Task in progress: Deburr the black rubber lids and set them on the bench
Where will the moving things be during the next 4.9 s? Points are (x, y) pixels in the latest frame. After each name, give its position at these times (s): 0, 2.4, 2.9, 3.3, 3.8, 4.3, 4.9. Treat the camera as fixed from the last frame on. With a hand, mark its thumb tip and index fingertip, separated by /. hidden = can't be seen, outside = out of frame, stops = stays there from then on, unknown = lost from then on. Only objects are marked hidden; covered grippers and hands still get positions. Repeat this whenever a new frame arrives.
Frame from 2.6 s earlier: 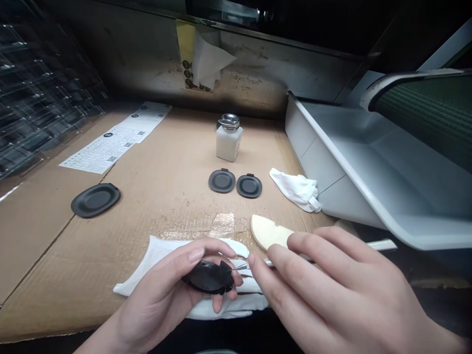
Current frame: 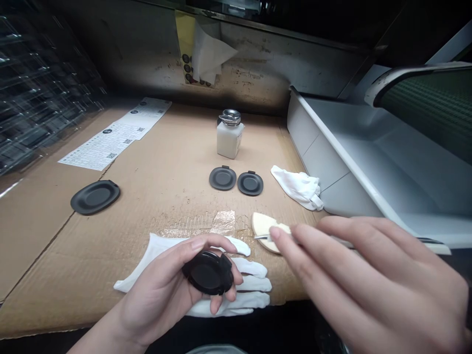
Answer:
black rubber lid: (209, 272) (119, 177) stops
black rubber lid: hidden outside outside (337, 193) (205, 242) (203, 239) (200, 237)
metal utility knife: (347, 243) (304, 222) stops
cream half-round sponge pad: (274, 233) (274, 233) (274, 233) (275, 234) (275, 235) (284, 247) (238, 229)
right hand: (305, 259)/(280, 245) outside unknown

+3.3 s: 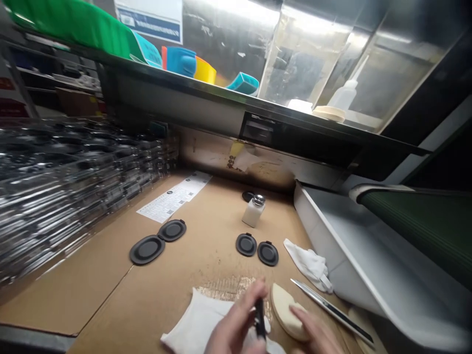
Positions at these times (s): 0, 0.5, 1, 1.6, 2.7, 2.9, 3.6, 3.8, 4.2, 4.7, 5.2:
black rubber lid: (348, 275) (247, 304) (246, 300) (243, 297) (249, 295) (250, 297) stops
cream half-round sponge pad: (290, 305) (301, 315) (313, 323) (276, 294) (269, 304) (269, 291) (284, 316) (275, 314) (260, 321) (276, 309) (254, 314)

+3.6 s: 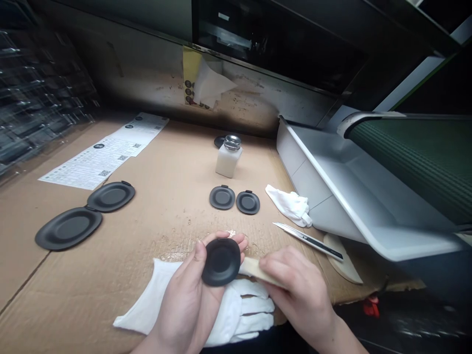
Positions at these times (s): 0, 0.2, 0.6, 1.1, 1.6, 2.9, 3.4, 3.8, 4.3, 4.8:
black rubber lid: (221, 262) (220, 261) (220, 259) (219, 262) (221, 264) (214, 267) (220, 264) stops
cream half-round sponge pad: (263, 272) (253, 272) (234, 285) (254, 265) (226, 282) (217, 248) (211, 283) (232, 263) (221, 273) (211, 275)
left hand: (205, 240)/(227, 236) (202, 241)/(224, 237) (202, 241)/(223, 234) (204, 240)/(226, 235) (211, 246)/(232, 240) (194, 241)/(225, 235) (190, 240)/(229, 238) (194, 238)/(227, 231) (192, 239)/(228, 238) (191, 242)/(228, 239)
right hand: (269, 275)/(258, 265) (257, 277)/(245, 274) (237, 289)/(227, 284) (258, 268)/(246, 266) (232, 275)/(219, 277) (216, 267)/(207, 251) (217, 293)/(205, 280) (232, 265)/(227, 255) (224, 281)/(217, 268) (218, 281)/(206, 267)

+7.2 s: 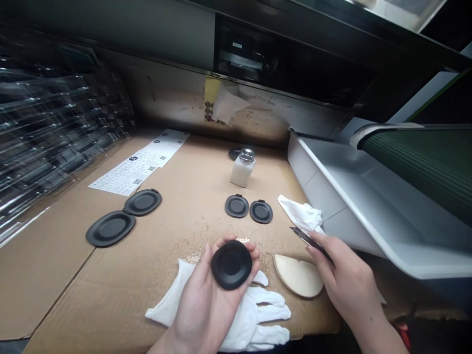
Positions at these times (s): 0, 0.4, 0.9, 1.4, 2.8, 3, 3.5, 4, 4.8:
black rubber lid: (232, 265) (229, 262) (253, 279) (271, 296) (253, 274) (242, 266) (240, 265) (231, 261) (235, 265)
metal utility knife: (319, 250) (267, 269) (317, 243) (358, 306) (322, 264) (311, 253) (304, 253) stops
crumpled white cloth: (302, 214) (302, 214) (302, 214) (302, 214) (302, 214) (302, 214) (293, 209) (292, 196) (261, 185)
left hand: (219, 246)/(233, 240) (215, 245)/(231, 234) (268, 300)/(261, 256) (291, 312)/(282, 270) (226, 259)/(247, 248) (221, 248)/(239, 238) (229, 248)/(239, 237) (225, 251)/(232, 238) (224, 253)/(237, 242)
right hand: (312, 250)/(307, 238) (268, 270)/(256, 251) (310, 239)/(300, 227) (354, 308)/(325, 285) (316, 261)/(306, 256) (303, 252)/(296, 249) (291, 212)/(286, 210) (282, 170)/(280, 172) (250, 177)/(251, 180)

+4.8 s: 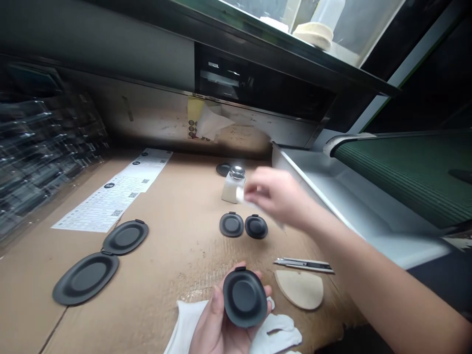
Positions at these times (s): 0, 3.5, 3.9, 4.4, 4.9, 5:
black rubber lid: (245, 297) (132, 259) stops
black rubber lid: hidden (362, 307) (277, 317) (248, 297) (249, 292) (248, 293)
crumpled white cloth: (254, 202) (342, 254) (279, 278) (288, 220) (307, 234) (307, 234)
left hand: (229, 284)/(241, 268) (298, 283)/(331, 300) (265, 279)/(281, 280) (235, 274)/(250, 266) (233, 276)/(247, 264) (231, 274)/(245, 267)
right hand: (246, 197)/(246, 200) (354, 281)/(355, 289) (297, 271)/(301, 285) (289, 223)/(284, 223) (299, 261)/(292, 261) (298, 260)/(293, 262)

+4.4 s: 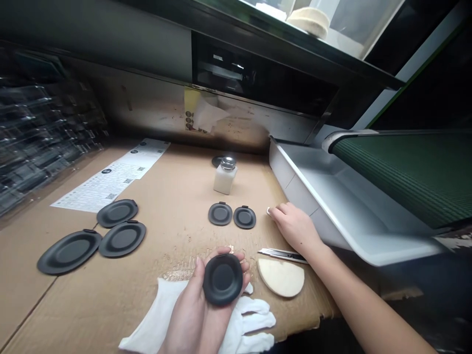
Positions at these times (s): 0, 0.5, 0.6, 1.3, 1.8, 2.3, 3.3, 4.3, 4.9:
metal utility knife: (285, 256) (287, 255) (285, 255) (242, 277) (242, 278) (241, 281) (299, 253) stops
cream half-round sponge pad: (281, 277) (281, 277) (281, 277) (281, 277) (281, 277) (281, 277) (281, 279) (254, 287) (252, 311)
crumpled white cloth: (277, 213) (292, 227) stops
left hand: (214, 258)/(228, 252) (212, 260)/(226, 250) (210, 258)/(224, 252) (212, 260)/(221, 245) (211, 261)/(221, 247) (211, 260)/(223, 247) (214, 262)/(234, 249) stops
right hand: (276, 216)/(272, 216) (283, 253)/(276, 253) (282, 251)/(277, 253) (242, 280)/(230, 261) (244, 279)/(230, 262) (243, 282)/(229, 267) (281, 284)/(271, 261) (254, 284)/(241, 278) (257, 303)/(244, 294)

